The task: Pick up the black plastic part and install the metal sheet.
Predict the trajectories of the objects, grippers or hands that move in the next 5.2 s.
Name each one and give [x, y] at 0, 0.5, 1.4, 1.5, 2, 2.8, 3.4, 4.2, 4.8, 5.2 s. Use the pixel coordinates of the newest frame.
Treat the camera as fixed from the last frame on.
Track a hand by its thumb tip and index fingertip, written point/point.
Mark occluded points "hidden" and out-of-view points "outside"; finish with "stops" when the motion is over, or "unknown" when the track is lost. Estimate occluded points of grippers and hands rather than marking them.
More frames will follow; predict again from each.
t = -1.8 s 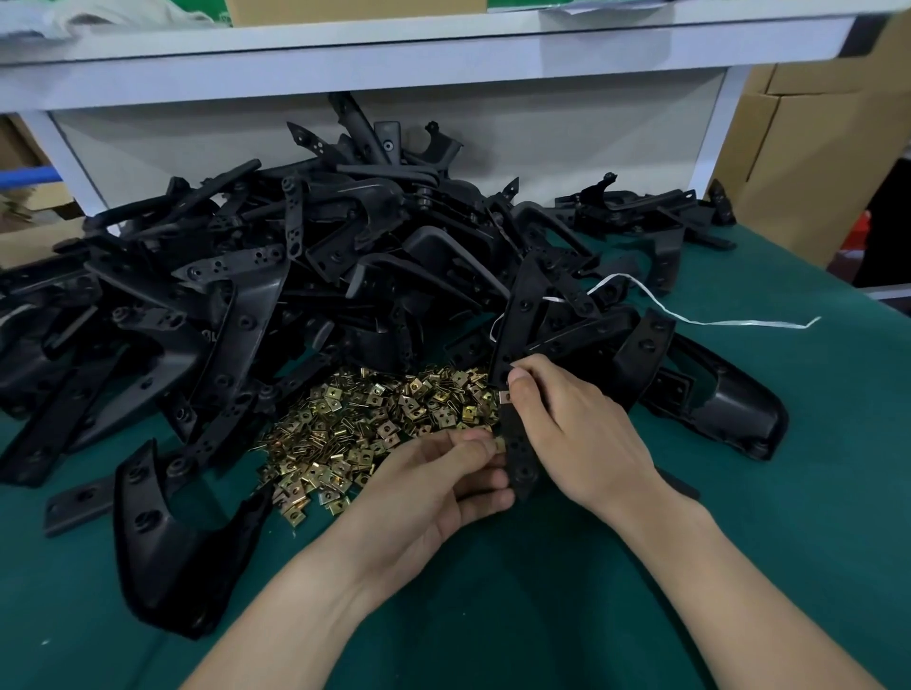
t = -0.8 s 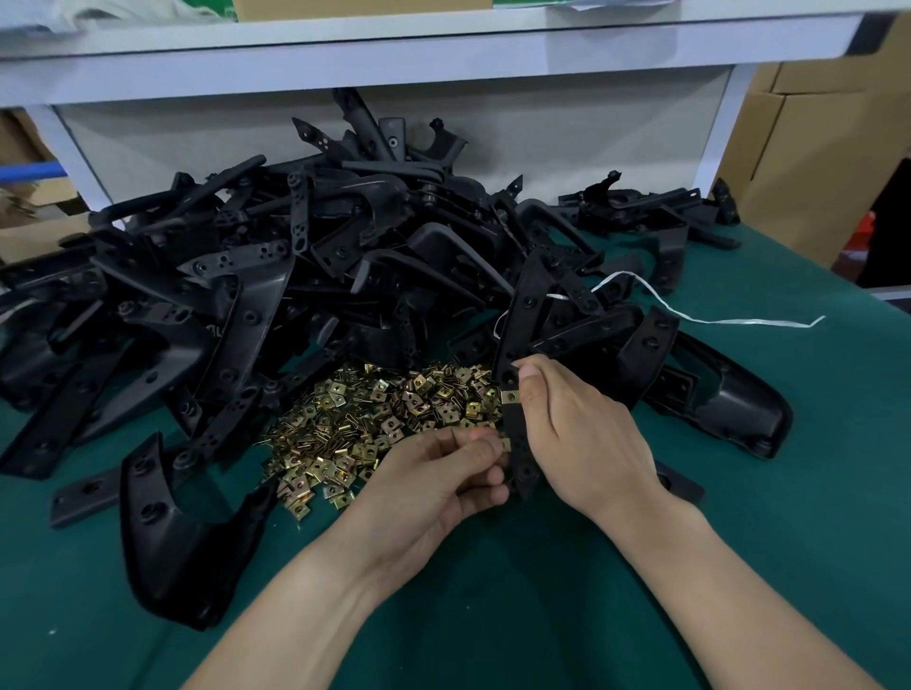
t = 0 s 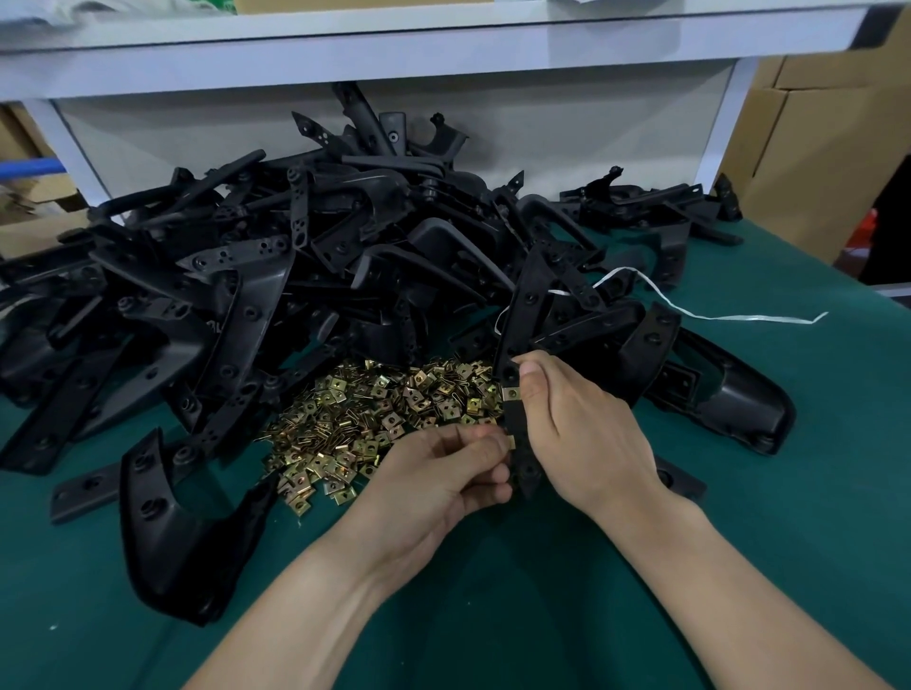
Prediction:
black plastic bracket: [524, 450] [524, 456] [529, 456] [529, 456] [527, 455] [521, 431] [519, 429] [520, 422] stops
left hand: [510, 444]/[519, 443] [516, 450]/[515, 444] [506, 441]/[530, 452] [505, 440]/[531, 452] [507, 441]/[531, 456] [509, 440]/[535, 457] [511, 439]/[532, 458] [511, 434]/[528, 455] [507, 432]/[534, 445] [503, 428]/[531, 443]
right hand: [531, 367]/[509, 372] [525, 374]/[507, 375] [538, 363]/[506, 369] [539, 364]/[506, 373] [538, 366]/[508, 374] [532, 367]/[504, 374] [534, 368]/[504, 379] [540, 358]/[494, 362] [544, 352]/[499, 356] [539, 351]/[502, 355]

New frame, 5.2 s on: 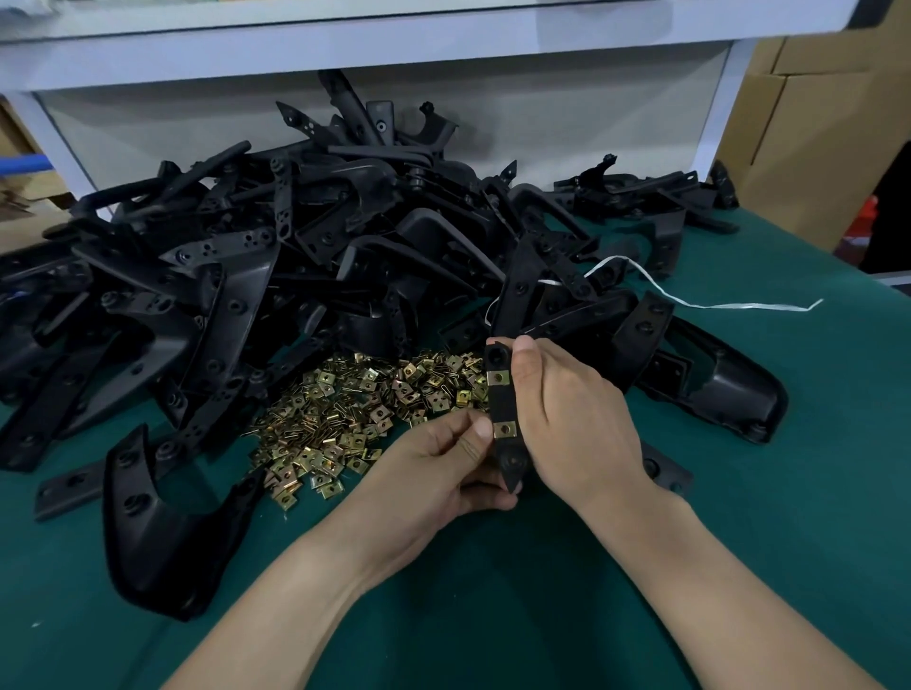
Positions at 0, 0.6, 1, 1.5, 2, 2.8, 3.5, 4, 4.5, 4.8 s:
black plastic bracket: [504, 411] [502, 410] [502, 411] [503, 411] [493, 429] [505, 429] [488, 437] [490, 439] [515, 395] [520, 388]
brass metal clip: [504, 430] [502, 430] [501, 431] [503, 429] [496, 451] [505, 453] [493, 460] [494, 464] [514, 416] [518, 410]
left hand: [489, 419]/[520, 434] [472, 406]/[509, 416] [476, 408]/[513, 419] [484, 408]/[516, 428] [465, 400]/[496, 412] [472, 391]/[508, 399] [467, 401]/[497, 398] [463, 397]/[493, 398] [486, 412]/[521, 407] [476, 407]/[492, 403]
right hand: [525, 340]/[490, 346] [520, 344]/[492, 342] [520, 345]/[491, 346] [520, 348]/[491, 349] [507, 359]/[488, 352] [526, 372]/[486, 355] [509, 383]/[473, 368] [508, 382]/[468, 366] [541, 352]/[506, 332] [549, 347]/[516, 328]

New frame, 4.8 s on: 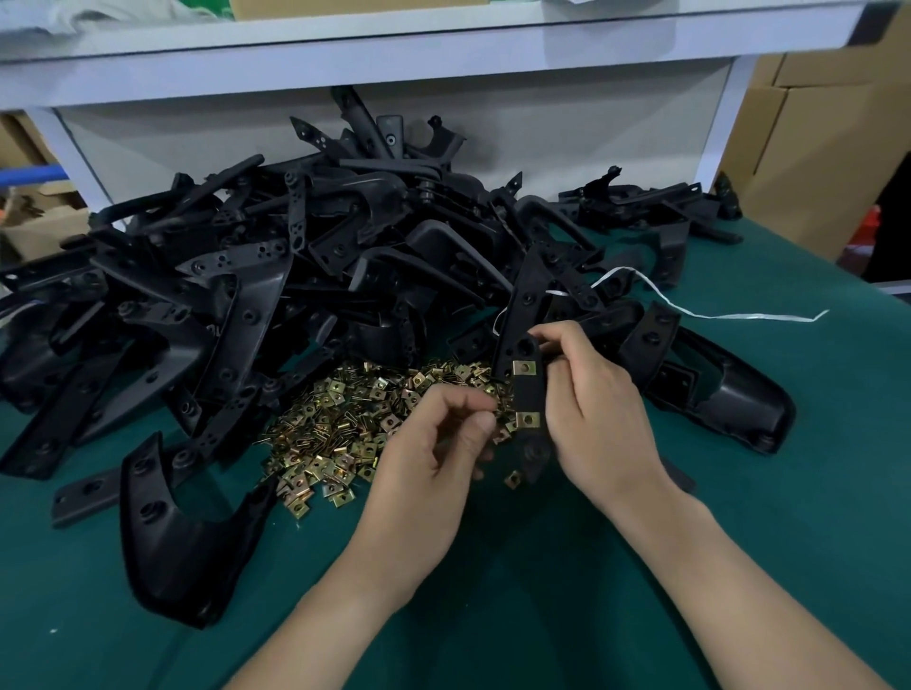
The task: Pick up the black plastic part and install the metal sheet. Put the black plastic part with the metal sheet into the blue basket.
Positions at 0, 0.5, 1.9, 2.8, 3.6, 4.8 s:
black plastic bracket: [530, 398] [527, 399] [499, 420] [846, 551] outside hidden
left hand: [488, 417]/[503, 413] [505, 435]/[514, 427] [507, 432]/[505, 472] [818, 598]/[784, 659] outside [446, 391]/[405, 349]
right hand: [558, 358]/[526, 339] [557, 360]/[523, 340] [520, 385]/[496, 368] [854, 498]/[786, 430] outside [476, 389]/[471, 358]

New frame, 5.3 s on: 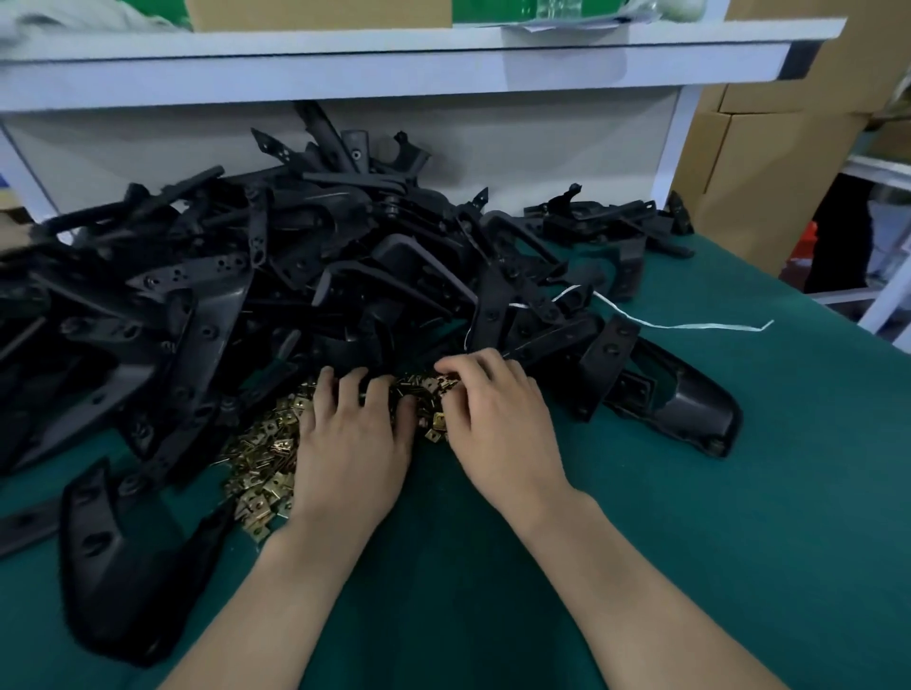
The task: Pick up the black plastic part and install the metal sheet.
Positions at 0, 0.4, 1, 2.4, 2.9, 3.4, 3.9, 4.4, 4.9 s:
black plastic bracket: [552, 341] [564, 329] [560, 281] [482, 450] [459, 445] [451, 449] [458, 459] stops
left hand: [407, 404]/[384, 385] [404, 405]/[387, 385] [400, 398]/[385, 372] [347, 453]/[285, 420] [388, 443]/[314, 404] [385, 400]/[347, 374] [381, 411]/[376, 403] [351, 388]/[349, 387] [336, 381]/[336, 368]
right hand: [457, 387]/[443, 367] [506, 381]/[512, 336] [544, 326]/[503, 283] [464, 368]/[451, 357] [447, 383]/[437, 369] [439, 385]/[426, 369] [444, 387]/[425, 365] [456, 382]/[427, 392] [448, 391]/[446, 429]

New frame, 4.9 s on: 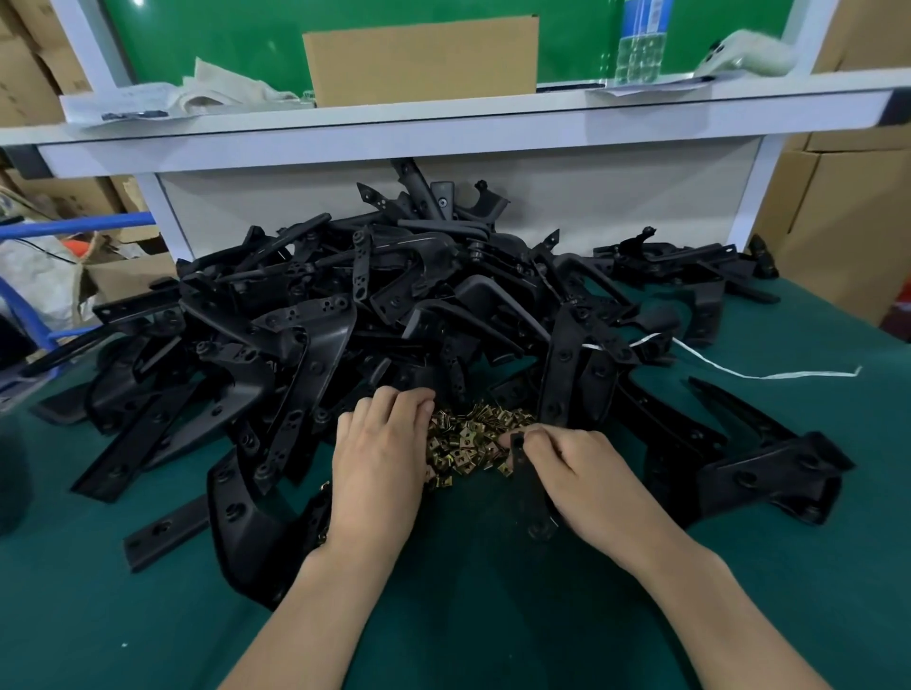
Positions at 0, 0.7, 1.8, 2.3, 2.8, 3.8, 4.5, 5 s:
brass metal clip: hidden [477, 430] [488, 448] [490, 448] [503, 465] stops
left hand: [422, 410]/[421, 397] [468, 453]/[493, 443] [479, 453]/[498, 436] [477, 452]/[499, 441] [493, 460]/[508, 448] [488, 461]/[505, 456] [485, 452]/[507, 448] [487, 455]/[511, 446]
right hand: [527, 427]/[520, 464] [529, 423]/[499, 445] [516, 427]/[491, 440] stops

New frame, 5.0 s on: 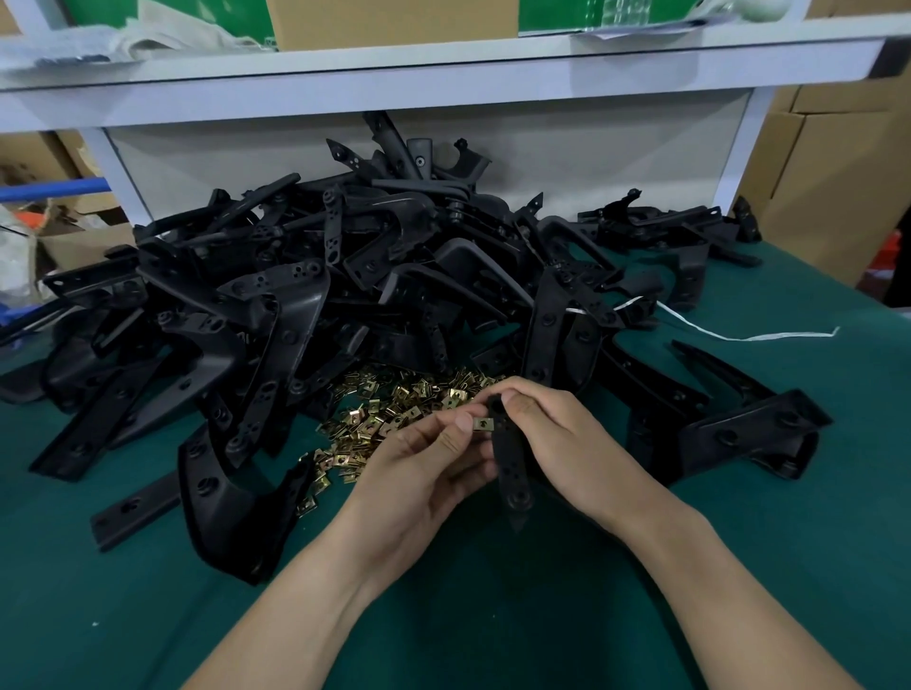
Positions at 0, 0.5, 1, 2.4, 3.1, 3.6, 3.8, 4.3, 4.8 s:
left hand: [469, 420]/[493, 411] [468, 428]/[490, 417] [475, 424]/[507, 439] [476, 427]/[508, 443] [478, 430]/[509, 450] [476, 421]/[506, 441] [478, 422]/[518, 438] stops
right hand: [504, 386]/[467, 404] [498, 389]/[464, 411] [504, 387]/[469, 409] [494, 395]/[468, 425] [494, 398]/[464, 425] [507, 375]/[478, 399] [512, 385]/[487, 393] [510, 390]/[487, 398] [509, 395]/[483, 400]

